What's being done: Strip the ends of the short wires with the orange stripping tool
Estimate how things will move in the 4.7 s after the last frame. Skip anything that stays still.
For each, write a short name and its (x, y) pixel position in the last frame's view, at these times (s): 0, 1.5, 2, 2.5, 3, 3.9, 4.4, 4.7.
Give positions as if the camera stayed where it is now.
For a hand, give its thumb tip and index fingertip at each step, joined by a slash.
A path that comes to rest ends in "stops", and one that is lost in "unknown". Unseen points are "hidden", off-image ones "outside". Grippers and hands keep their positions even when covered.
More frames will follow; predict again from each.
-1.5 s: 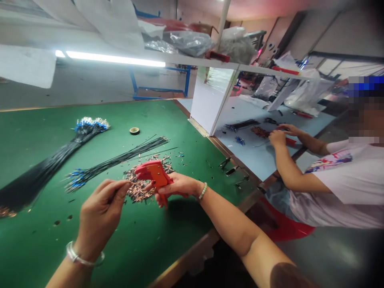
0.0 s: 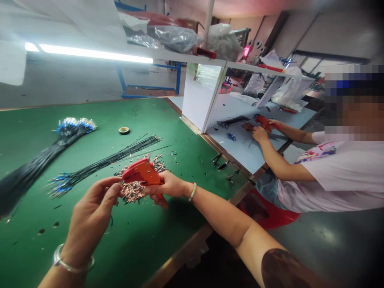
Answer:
orange wire stripping tool: (146, 174) (144, 176) (149, 175) (152, 223) (152, 223) (152, 223) (153, 169) (145, 167)
short black wires with blue tips: (121, 182) hidden (115, 180) (121, 182) (142, 186) (117, 180) (112, 177) (108, 181)
right hand: (142, 195)/(150, 197) (140, 198)/(150, 200) (151, 195)/(147, 188) (148, 202)/(145, 194) (143, 183)/(146, 186) (158, 218)/(151, 187) (162, 179)/(155, 179) (150, 177)/(138, 175)

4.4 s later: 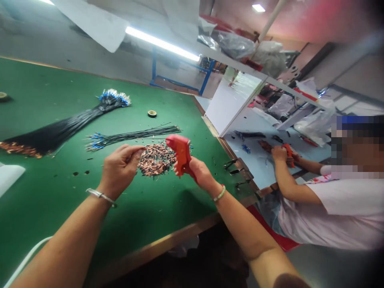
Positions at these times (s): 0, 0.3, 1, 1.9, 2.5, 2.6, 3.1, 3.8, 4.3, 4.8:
orange wire stripping tool: (181, 151) (175, 148) (168, 155) (170, 155) stops
short black wires with blue tips: (144, 148) (141, 150) (148, 154) stops
left hand: (141, 153)/(145, 151) (140, 151)/(143, 150) (146, 156)/(149, 156) (147, 157)/(151, 158) (144, 155)/(147, 154) (144, 155)/(147, 156) (145, 155)/(148, 155) (147, 158)/(152, 157) (146, 158)/(151, 157) (144, 157)/(149, 155)
right hand: (185, 162)/(175, 162) (174, 158)/(163, 154) (172, 174)/(157, 172) (169, 169)/(166, 178) (167, 162)/(169, 174) (166, 163)/(169, 174) (175, 163)/(160, 170) (175, 164)/(163, 175) (172, 164)/(164, 175) (167, 167)/(164, 172)

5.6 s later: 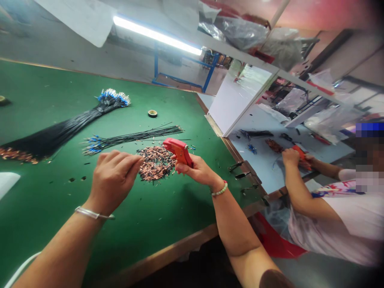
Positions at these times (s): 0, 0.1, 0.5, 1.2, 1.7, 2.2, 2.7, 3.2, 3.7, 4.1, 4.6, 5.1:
orange wire stripping tool: (181, 152) (173, 173) (163, 212) (163, 212) (163, 212) (162, 183) (183, 148) (166, 160) stops
short black wires with blue tips: (143, 158) (141, 157) (147, 161) (156, 165) (141, 156) (123, 150) (139, 155) (150, 160) (157, 166) stops
left hand: (141, 162)/(142, 162) (140, 161)/(141, 161) (146, 165)/(148, 165) (151, 168)/(155, 169) (140, 160)/(141, 158) (124, 152)/(125, 150) (138, 158)/(140, 157) (148, 164)/(149, 162) (156, 170)/(156, 169) stops
right hand: (176, 171)/(170, 165) (175, 188)/(169, 177) (161, 190)/(159, 178) (180, 157)/(183, 162) (170, 194)/(174, 179) (174, 188)/(172, 180) (174, 171)/(164, 153) (160, 185)/(155, 169) (160, 183)/(158, 178) (160, 182)/(161, 179) (160, 182)/(159, 178) (157, 181)/(158, 176)

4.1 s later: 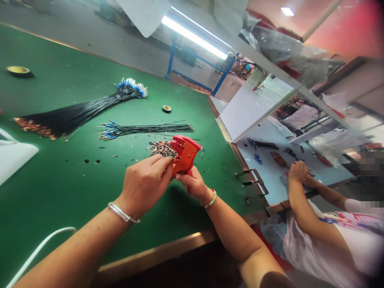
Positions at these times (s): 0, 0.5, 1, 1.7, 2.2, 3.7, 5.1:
orange wire stripping tool: (185, 155) (185, 155) (182, 157) (182, 156) (183, 155) (190, 160) (193, 156)
short black wires with blue tips: (173, 159) (174, 159) (172, 159) (173, 160) (173, 160) (167, 154) (162, 151)
left hand: (172, 163)/(173, 162) (173, 164)/(173, 162) (171, 162)/(170, 163) (172, 165)/(171, 166) (170, 164)/(171, 166) (165, 157)/(167, 156) (162, 153)/(160, 154)
right hand: (174, 177)/(174, 174) (174, 176)/(172, 173) (172, 175)/(171, 171) (171, 172)/(173, 172) (171, 169)/(174, 175) (188, 177)/(170, 173) (192, 172)/(175, 171)

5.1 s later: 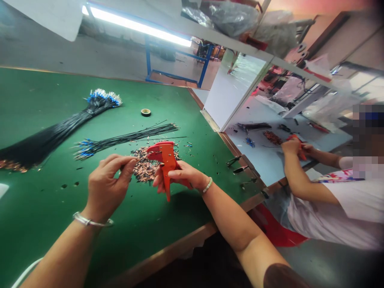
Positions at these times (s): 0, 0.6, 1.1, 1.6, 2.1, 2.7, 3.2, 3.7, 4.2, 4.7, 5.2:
short black wires with blue tips: (136, 159) (141, 160) (140, 161) (141, 161) (139, 160) (133, 157) (142, 160) (145, 164) (142, 164) stops
left hand: (135, 161)/(136, 162) (140, 164)/(141, 165) (139, 164)/(140, 164) (138, 164)/(141, 164) (137, 164)/(140, 162) (133, 160)/(135, 158) (139, 165)/(142, 163) (142, 167)/(146, 168) (142, 167)/(144, 169) (142, 166)/(143, 168) (140, 164)/(143, 163)
right hand: (169, 175)/(156, 176) (166, 172)/(157, 176) (163, 171)/(158, 176) (160, 174)/(161, 175) (165, 170)/(161, 171) (162, 178)/(159, 176) (169, 172)/(159, 174) (165, 178)/(158, 180) (159, 178)/(161, 180) (160, 177)/(163, 180) (169, 173)/(158, 176)

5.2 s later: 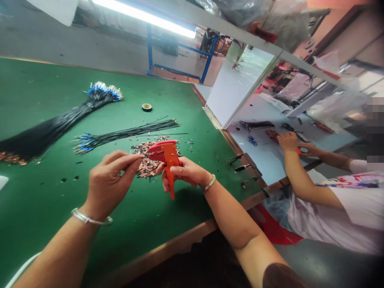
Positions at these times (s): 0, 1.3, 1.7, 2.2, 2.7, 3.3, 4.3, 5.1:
orange wire stripping tool: (169, 157) (166, 157) (169, 169) (156, 206) (156, 206) (156, 206) (154, 209) (157, 146)
short black wires with blue tips: (143, 157) (142, 159) (135, 152) (155, 164) (159, 165) (162, 164) (123, 148) (133, 150)
left hand: (140, 160)/(144, 159) (142, 162)/(144, 161) (133, 157)/(135, 154) (150, 168)/(154, 166) (155, 172)/(161, 168) (156, 171)/(160, 169) (122, 153)/(125, 146) (132, 157)/(135, 150)
right hand: (169, 170)/(159, 172) (161, 171)/(171, 177) (169, 186)/(168, 178) (157, 164)/(162, 168) (159, 161)/(164, 171) (161, 155)/(168, 166) (165, 212)/(162, 186) (155, 165)/(151, 160)

